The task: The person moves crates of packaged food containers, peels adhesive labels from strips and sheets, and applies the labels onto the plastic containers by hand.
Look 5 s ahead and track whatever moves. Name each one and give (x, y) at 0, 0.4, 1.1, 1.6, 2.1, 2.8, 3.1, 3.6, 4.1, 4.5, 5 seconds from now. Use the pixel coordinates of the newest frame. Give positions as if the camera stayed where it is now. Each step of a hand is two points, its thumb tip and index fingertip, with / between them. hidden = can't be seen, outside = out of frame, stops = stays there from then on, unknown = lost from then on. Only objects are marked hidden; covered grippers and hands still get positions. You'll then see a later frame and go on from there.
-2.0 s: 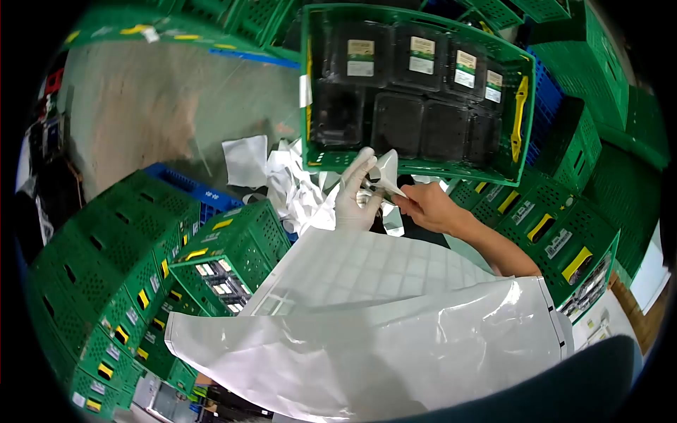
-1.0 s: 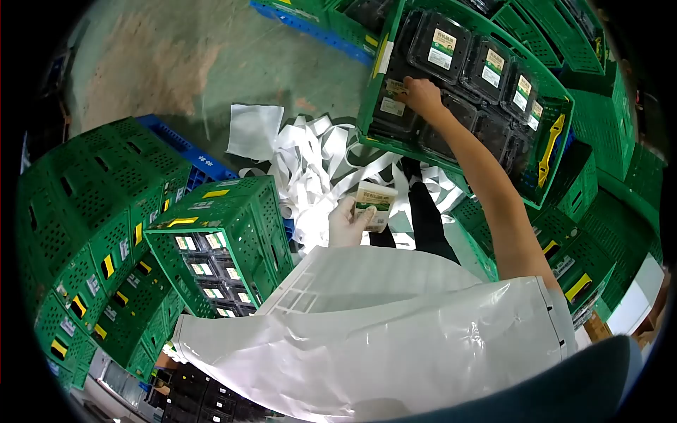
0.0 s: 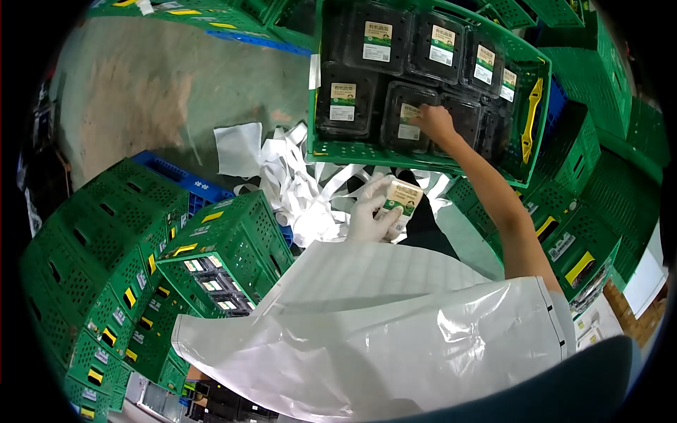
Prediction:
strip of product labels: (401, 203) (419, 189) (448, 182) (470, 192) (470, 177) hidden hidden hidden hidden hidden hidden
sheet of small stickers: (370, 330) (370, 330) (370, 330) (370, 330) (370, 330) (370, 330) (370, 330) (400, 191) (381, 153) (412, 154) (421, 167)
left hand: (394, 203)/(391, 195) (418, 176)/(416, 165) (449, 185)/(446, 165) (477, 197)/(464, 190) (459, 178)/(449, 186) (408, 312)/(401, 280) outside unknown
right hand: (409, 121)/(422, 115) (431, 183)/(431, 176) (457, 134)/(472, 120) (504, 153)/(506, 152) (494, 142)/(506, 127) (389, 407)/(400, 381) unknown

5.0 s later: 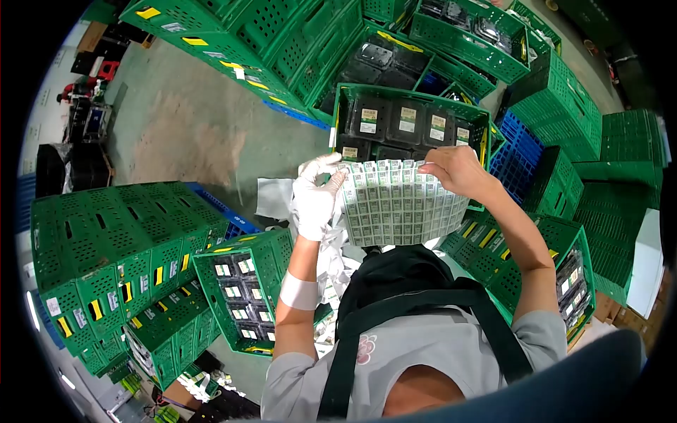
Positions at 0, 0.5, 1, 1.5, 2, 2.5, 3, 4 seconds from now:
sheet of small stickers: (400, 203) (402, 207) (403, 220) (390, 264) (388, 273) (392, 266) (397, 269) (383, 230)
left hand: (342, 173)/(338, 159) (361, 157)/(360, 151) (373, 144)/(372, 140) (384, 163)/(384, 160) (391, 159)/(391, 157) (383, 165)/(383, 162) (362, 181)/(363, 179) (335, 186)/(331, 182)
right hand: (423, 169)/(434, 165) (416, 149)/(418, 153) (399, 147)/(404, 142) (467, 132)/(468, 134) (462, 123)/(468, 129) (439, 113)/(449, 112) (409, 105)/(410, 100) (330, 179)/(327, 172)

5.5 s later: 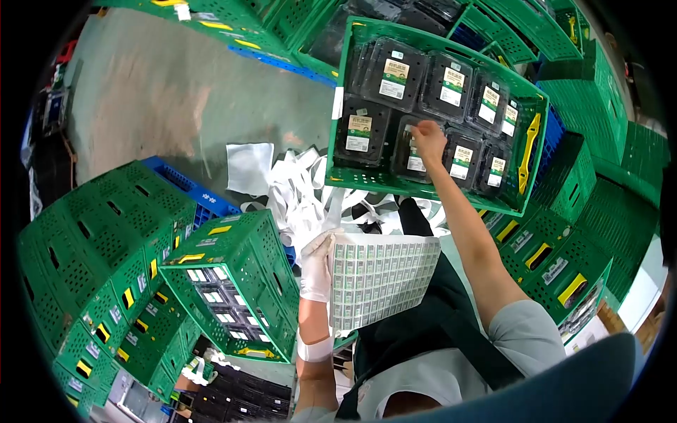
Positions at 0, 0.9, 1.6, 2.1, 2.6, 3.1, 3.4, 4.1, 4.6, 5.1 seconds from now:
sheet of small stickers: (381, 279) (429, 263) (420, 266) (421, 266) (413, 248) (476, 242) (485, 242) (495, 255) (469, 265) (456, 268)
left hand: (330, 236)/(340, 230) (377, 207)/(386, 203) (366, 215)/(376, 210) (367, 215)/(376, 211) (326, 207)/(324, 194) (453, 228)/(456, 204) (473, 225)/(473, 213) (479, 230)/(478, 221) (468, 234)/(465, 226) (443, 246)/(443, 233)
right hand: (411, 126)/(418, 125) (471, 141)/(473, 138) (420, 134)/(423, 134) (422, 133)/(432, 136) (477, 218)/(471, 208) (494, 216)/(497, 220) (503, 213)/(501, 206) (523, 224)/(506, 210) (515, 210)/(515, 207) (498, 155)/(503, 163)

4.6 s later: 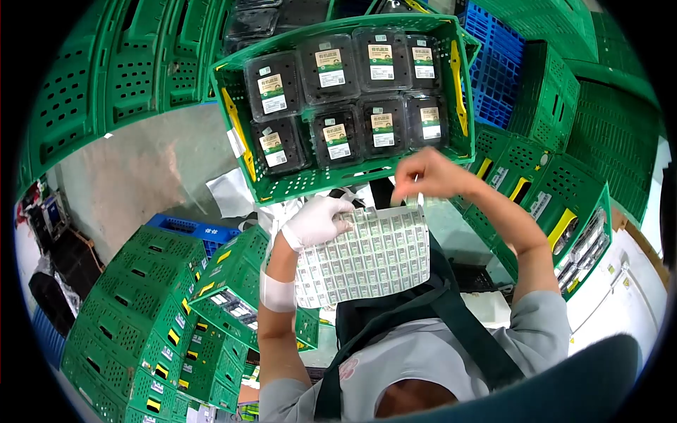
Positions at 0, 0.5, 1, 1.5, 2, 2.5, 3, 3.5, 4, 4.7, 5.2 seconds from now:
sheet of small stickers: (363, 255) (359, 257) (293, 337) (272, 358) (271, 355) (267, 358) (280, 362) (283, 368) (277, 367) (284, 367) (301, 366)
left hand: (353, 226)/(350, 218) (339, 240)/(340, 227) (273, 327)/(268, 314) (269, 357)/(266, 352) (272, 353)/(269, 349) (268, 357)/(266, 353) (283, 361)/(280, 356) (283, 368)/(280, 364) (285, 369)/(284, 366) (293, 365)/(291, 362) (309, 365)/(307, 362)
right hand: (397, 186)/(402, 180) (427, 103)/(438, 108) (261, 214)/(262, 209) (212, 321)/(209, 319) (213, 305)/(206, 303) (231, 314)/(228, 316) (250, 333)/(250, 335) (274, 367)/(274, 361) (268, 365)/(267, 359) (279, 367)/(279, 365) (266, 339)/(262, 334)

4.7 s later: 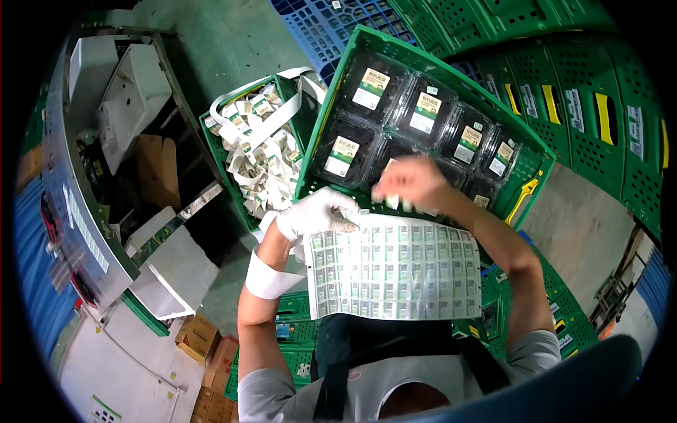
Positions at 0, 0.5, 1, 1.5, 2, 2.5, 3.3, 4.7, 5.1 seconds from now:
sheet of small stickers: (394, 266) (358, 279) (355, 290) (360, 291) (365, 292) (394, 288) (424, 276) (389, 288) (378, 285)
left hand: (354, 233)/(357, 221) (320, 256)/(324, 245) (316, 271)/(319, 261) (331, 273)/(336, 260) (364, 269)/(369, 257) (416, 272)/(421, 259) (441, 238)/(433, 228) (427, 239)/(423, 245) (447, 251)/(444, 251)
right hand: (382, 191)/(382, 186) (382, 69)/(395, 76) (349, 132)/(361, 129) (403, 155)/(412, 153) (444, 179)/(450, 175) (449, 222)/(451, 213) (479, 271)/(477, 269) (484, 194)/(484, 195) (488, 217)/(486, 223)

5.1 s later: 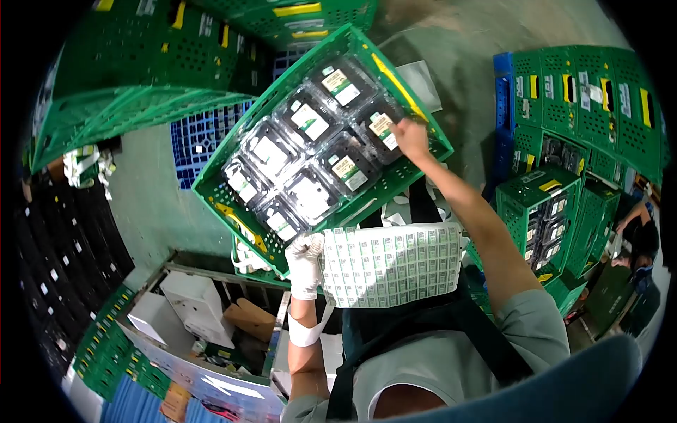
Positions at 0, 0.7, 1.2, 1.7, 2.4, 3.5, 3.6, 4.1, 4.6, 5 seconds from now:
sheet of small stickers: (390, 264) (458, 351) (517, 335) (504, 316) stops
black plastic food container: hidden (527, 201) (527, 201) (527, 201) (525, 202) (539, 210) (542, 211) (567, 219) (550, 236) (300, 264)
black plastic food container: hidden (524, 234) (524, 234) (524, 234) (521, 227) (533, 237) (536, 237) (565, 240) (565, 227) (333, 210)
black plastic food container: hidden (523, 255) (523, 255) (523, 255) (521, 253) (519, 251) (522, 253) (515, 242) (498, 219) (458, 172)
black plastic food container: hidden (522, 274) (522, 274) (522, 274) (522, 275) (518, 274) (521, 275) (520, 264) (517, 242) (507, 196)
left hand: (321, 238)/(321, 239) (603, 299)/(603, 294) (620, 273)/(617, 275) (533, 231)/(539, 219) (533, 223)/(533, 210) (541, 240)/(540, 231) (542, 242)/(542, 232) (566, 246)/(565, 239) (562, 247)/(557, 245) (349, 240)/(332, 259)
right hand: (390, 129)/(400, 132) (521, 248)/(518, 248) (540, 261)/(537, 264) (529, 257)/(533, 255) (530, 254)/(533, 257) stops

